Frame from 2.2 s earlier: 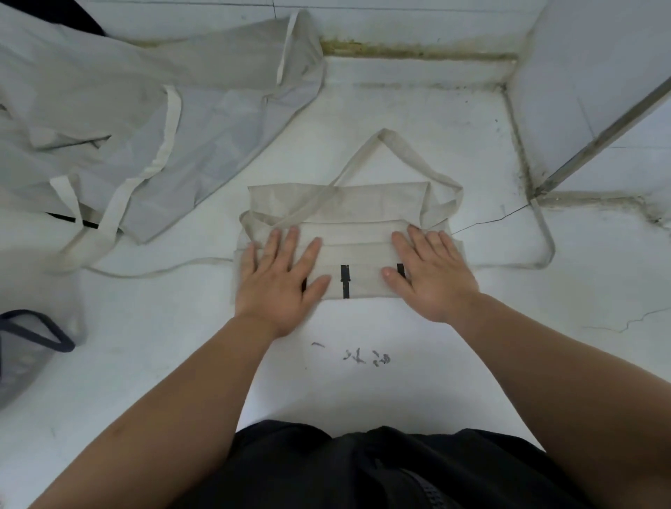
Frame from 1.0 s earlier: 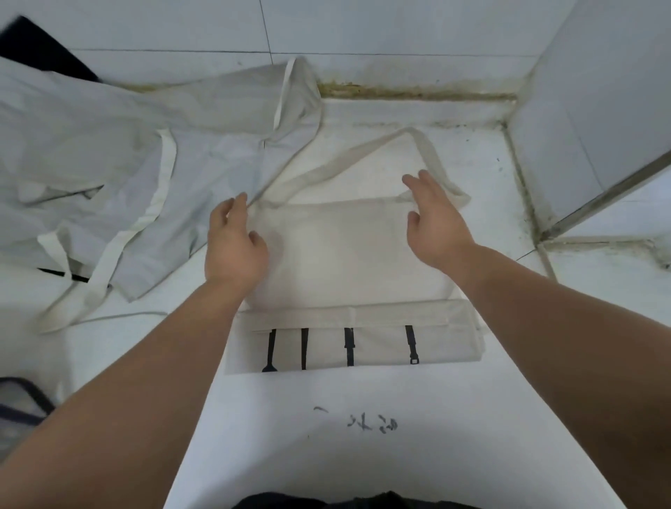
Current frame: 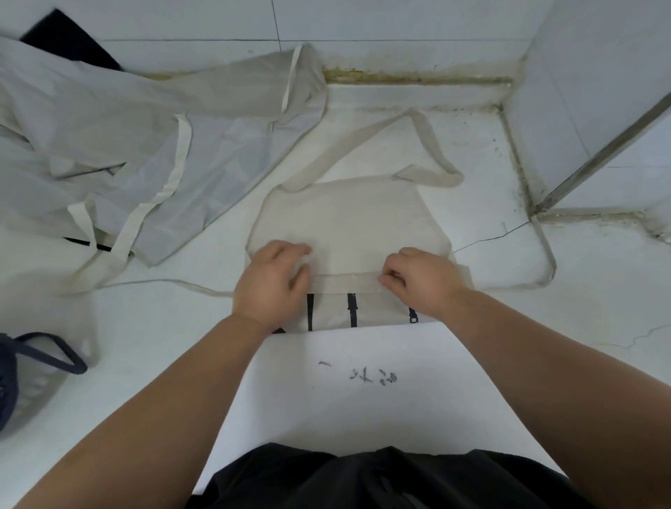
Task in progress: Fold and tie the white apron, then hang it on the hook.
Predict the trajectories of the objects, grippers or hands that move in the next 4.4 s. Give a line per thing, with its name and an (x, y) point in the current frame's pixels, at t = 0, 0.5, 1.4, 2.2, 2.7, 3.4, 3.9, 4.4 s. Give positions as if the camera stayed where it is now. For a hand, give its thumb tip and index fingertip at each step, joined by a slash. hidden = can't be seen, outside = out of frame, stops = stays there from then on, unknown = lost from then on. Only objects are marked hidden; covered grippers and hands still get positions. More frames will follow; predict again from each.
left hand: (303, 261)/(303, 247) (337, 319)/(340, 272) (357, 278)/(333, 229) (328, 235)/(305, 237) (337, 253)/(324, 241) (300, 264)/(284, 234) (272, 249)/(235, 280) (283, 240)/(250, 263)
right hand: (379, 271)/(384, 267) (369, 303)/(379, 271) (359, 277)/(353, 237) (384, 227)/(383, 225) (371, 247)/(375, 226) (375, 257)/(387, 223) (372, 265)/(388, 232) (372, 260)/(386, 224)

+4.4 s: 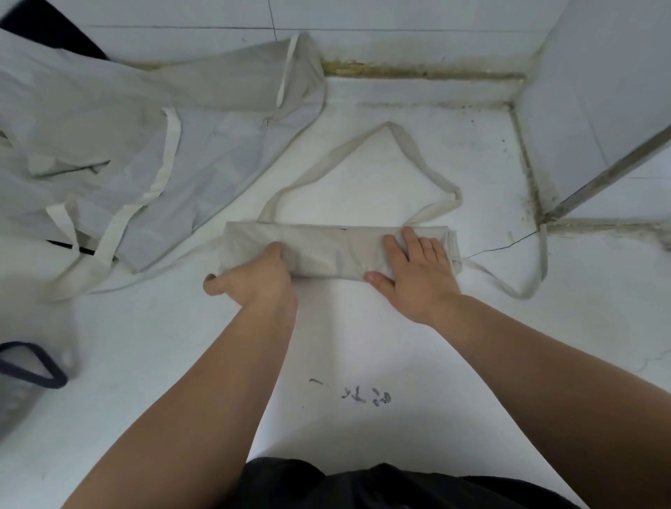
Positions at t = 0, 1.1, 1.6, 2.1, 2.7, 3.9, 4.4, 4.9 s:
white apron with black utensil print: (342, 252) (369, 252) (374, 252) (358, 252) (360, 252) (361, 260) stops
left hand: (276, 246)/(241, 269) (338, 279)/(336, 238) (337, 261)/(337, 234) (341, 267)/(340, 260) (356, 261)/(357, 246) (346, 227)/(345, 243) (357, 229)/(359, 254) (346, 239)/(366, 253)
right hand: (369, 269)/(385, 231) (369, 268)/(386, 228) (435, 228)/(456, 256) (382, 250)/(375, 235) (382, 261)/(370, 231) (358, 230)/(364, 241) (350, 239)/(352, 256) (359, 223)/(360, 256)

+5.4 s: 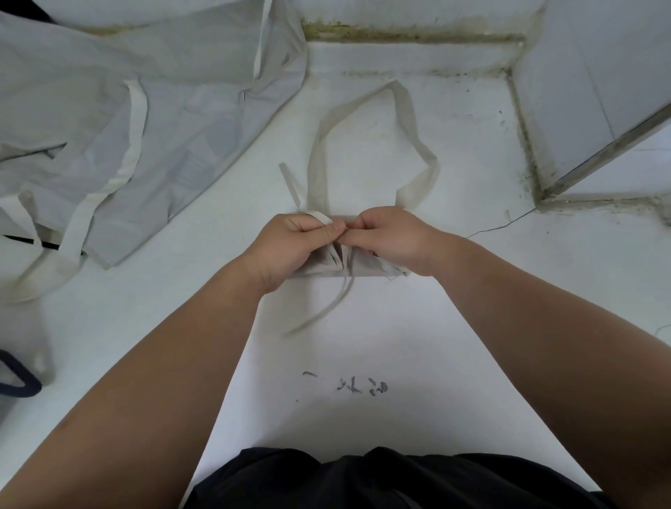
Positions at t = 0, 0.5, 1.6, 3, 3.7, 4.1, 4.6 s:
white apron with black utensil print: (350, 254) (347, 251) (349, 248) (344, 242) (338, 221) (349, 239) (336, 237)
left hand: (340, 226)/(345, 236) (333, 219)/(341, 226) (285, 229)/(294, 241) (289, 232)/(295, 227) (264, 223)/(267, 237) (327, 234)/(285, 224) (338, 232)/(285, 238)
right hand: (331, 235)/(350, 244) (351, 233)/(347, 198) (391, 220)/(402, 220) (370, 277)/(380, 233) (399, 209)/(389, 200) (372, 216)/(385, 229) (356, 242)/(378, 210)

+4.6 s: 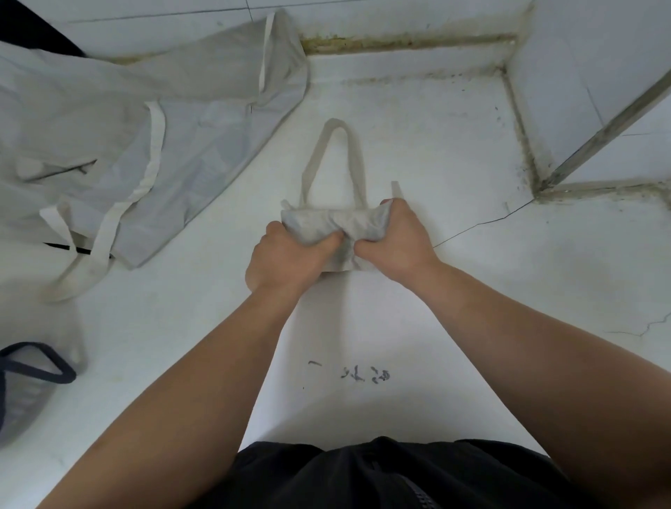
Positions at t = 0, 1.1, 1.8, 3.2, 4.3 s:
white apron with black utensil print: (338, 234) (339, 247) (333, 257) (334, 276) (335, 259)
left hand: (339, 229)/(291, 237) (321, 236)/(327, 245) (306, 225)/(329, 222) (331, 235)/(346, 238) (311, 225)/(322, 233)
right hand: (356, 238)/(377, 207) (362, 215)/(364, 183) (338, 223)/(331, 221) (331, 238)/(341, 248) (349, 214)/(351, 206)

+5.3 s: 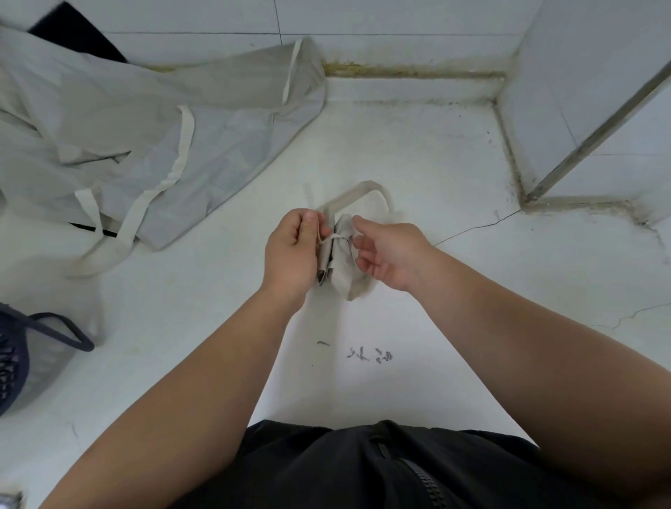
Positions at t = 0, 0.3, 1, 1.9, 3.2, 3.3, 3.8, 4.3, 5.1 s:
white apron with black utensil print: (340, 254) (341, 251) (339, 232) (350, 258) (359, 264) (359, 264) (357, 263) (350, 259) (374, 238)
left hand: (307, 210)/(324, 221) (309, 219)/(326, 224) (312, 188)/(318, 181) (347, 223)/(347, 214) (353, 241)/(354, 233) (352, 239)/(354, 234) (345, 232)/(345, 230) (317, 244)/(325, 241) (353, 222)/(373, 224)
right hand: (348, 222)/(354, 233) (345, 222)/(340, 233) (357, 193)/(356, 210) (344, 214)/(360, 229) (365, 233)/(375, 238) (365, 234)/(376, 236) (369, 235)/(372, 253) (398, 238)/(381, 231) (394, 257)/(393, 210)

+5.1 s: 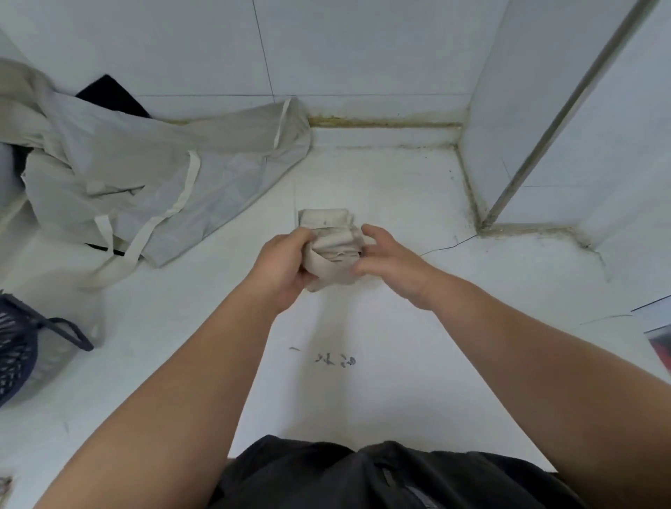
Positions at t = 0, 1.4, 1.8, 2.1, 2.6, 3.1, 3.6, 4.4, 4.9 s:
white apron with black utensil print: (333, 252) (401, 418) (508, 471) outside hidden hidden hidden hidden hidden
left hand: (316, 238)/(332, 240) (489, 357)/(476, 382) (637, 307)/(653, 347) outside unknown
right hand: (349, 267)/(351, 229) (503, 389)/(507, 413) outside outside unknown

